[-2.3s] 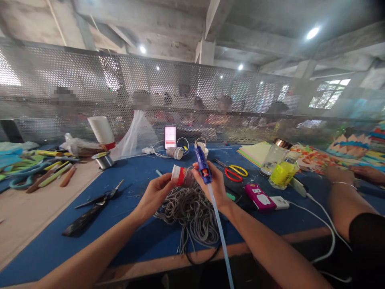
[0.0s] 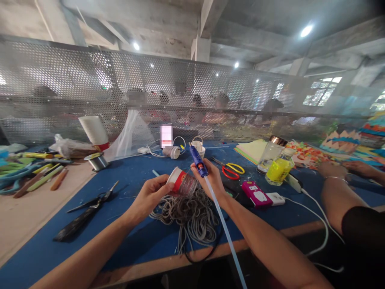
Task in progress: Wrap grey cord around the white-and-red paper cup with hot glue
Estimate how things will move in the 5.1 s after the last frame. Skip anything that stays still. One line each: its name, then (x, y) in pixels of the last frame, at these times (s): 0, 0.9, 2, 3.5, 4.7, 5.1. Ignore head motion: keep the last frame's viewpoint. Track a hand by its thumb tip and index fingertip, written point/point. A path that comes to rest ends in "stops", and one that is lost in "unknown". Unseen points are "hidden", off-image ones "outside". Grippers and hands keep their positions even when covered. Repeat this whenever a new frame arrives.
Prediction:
white-and-red paper cup: (182, 182) (181, 183) (181, 183) (173, 170) stops
left hand: (176, 184)/(180, 186) (174, 184)/(178, 186) (173, 184)/(178, 187) (166, 173)/(171, 173) (173, 178)/(174, 177) (169, 175)/(171, 174)
right hand: (195, 169)/(194, 168) (192, 170)/(193, 171) (190, 173)/(191, 172) (190, 170)/(193, 170) (188, 172)/(193, 170) (187, 175)/(193, 174)

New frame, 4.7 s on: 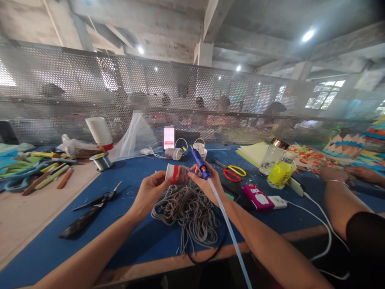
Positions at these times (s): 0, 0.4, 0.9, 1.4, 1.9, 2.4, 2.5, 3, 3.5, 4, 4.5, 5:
white-and-red paper cup: (178, 175) (176, 173) (167, 165) stops
blue hot glue gun: (200, 164) (198, 166) (192, 171) (189, 174) (187, 176) (187, 176) (187, 176) (188, 176) stops
left hand: (176, 179)/(177, 178) (172, 176)/(174, 175) (163, 170)/(166, 168) (166, 171)/(168, 167) (164, 170)/(166, 167) (164, 171)/(166, 167) (165, 170)/(166, 167) (165, 170)/(166, 168) (165, 171)/(166, 169) stops
right hand: (191, 174)/(195, 172) (190, 176)/(195, 175) (185, 182)/(189, 181) (183, 184)/(185, 184) (182, 187)/(184, 186) (183, 185)/(188, 191) (183, 185)/(192, 192) (183, 184)/(194, 192) (184, 184)/(194, 193) (184, 183)/(194, 193) stops

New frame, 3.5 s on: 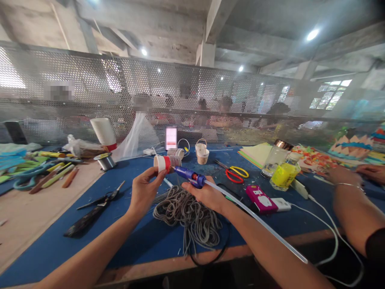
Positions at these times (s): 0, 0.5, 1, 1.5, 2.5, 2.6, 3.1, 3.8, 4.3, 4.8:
white-and-red paper cup: (167, 163) (168, 163) (169, 163) (169, 164) (169, 164) (169, 164) (168, 163) (176, 172) stops
blue hot glue gun: (190, 177) (190, 177) (191, 176) (191, 174) (193, 173) (193, 173) (192, 175) (196, 171) (191, 175) (196, 171)
left hand: (167, 171)/(168, 169) (167, 172)/(168, 168) (167, 172)/(168, 169) (168, 172)/(169, 171) (169, 173)/(169, 172) (168, 173)/(169, 172) (167, 171)/(169, 168) (172, 175)/(175, 173) stops
right hand: (185, 184)/(196, 194) (186, 184)/(196, 194) (186, 182)/(195, 193) (187, 181)/(195, 192) (187, 180)/(194, 190) (187, 180)/(194, 190) (187, 182)/(194, 192) (185, 183)/(192, 180) (185, 185)/(191, 183) (192, 179)/(194, 177)

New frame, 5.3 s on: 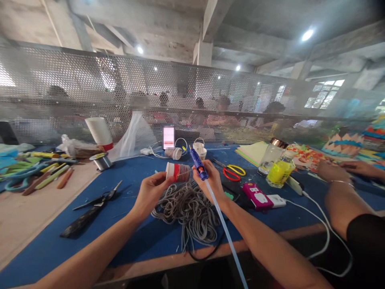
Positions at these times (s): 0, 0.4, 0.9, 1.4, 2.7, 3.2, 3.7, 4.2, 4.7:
white-and-red paper cup: (178, 173) (183, 179) (184, 183) (183, 182) (182, 182) (182, 182) stops
left hand: (176, 178)/(177, 176) (180, 184)/(182, 183) (181, 186)/(182, 187) (180, 185)/(180, 187) (177, 184)/(175, 188) (176, 184)/(176, 186) (176, 186)/(176, 188) stops

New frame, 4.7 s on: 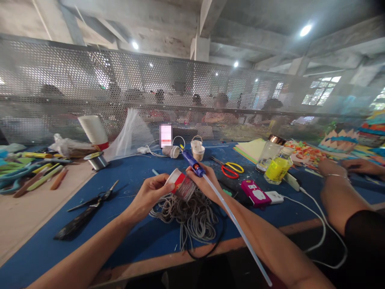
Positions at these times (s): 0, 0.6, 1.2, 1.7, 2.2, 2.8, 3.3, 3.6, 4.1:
white-and-red paper cup: (180, 184) (175, 169) (173, 171) (175, 173) (166, 164) (163, 163) stops
blue hot glue gun: (193, 164) (198, 159) (196, 162) (196, 163) (192, 167) (183, 176) stops
left hand: (175, 186)/(177, 188) (170, 176)/(173, 174) (167, 172)/(172, 172) (170, 176)/(174, 174) (161, 168)/(166, 166) stops
right hand: (190, 171)/(189, 172) (192, 165)/(190, 166) (186, 172)/(188, 164) (190, 170)/(189, 169) (186, 174)/(186, 174) (179, 185)/(187, 188) stops

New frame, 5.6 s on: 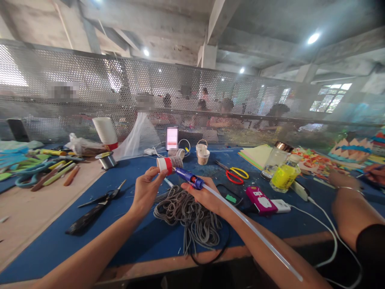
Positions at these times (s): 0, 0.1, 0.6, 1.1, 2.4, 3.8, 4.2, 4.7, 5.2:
white-and-red paper cup: (170, 165) (170, 164) (171, 165) (171, 165) (172, 166) (176, 171) (178, 174) (186, 184) (187, 186)
blue hot glue gun: (189, 178) (190, 178) (190, 177) (192, 176) (193, 174) (190, 178) (198, 172) (201, 170) (202, 168)
left hand: (167, 171)/(171, 169) (168, 171)/(171, 169) (169, 172)/(172, 172) (170, 172)/(172, 171) (171, 174)/(173, 176) (173, 172)/(178, 172) (176, 176)/(179, 175) (184, 185)/(185, 186) (185, 188)/(184, 191)
right hand: (185, 186)/(194, 192) (185, 185)/(194, 192) (186, 184)/(195, 192) (187, 183)/(198, 193) (188, 181)/(196, 191) (187, 184)/(192, 185) (199, 180)/(196, 177) (201, 176)/(198, 174) (198, 174)/(197, 173)

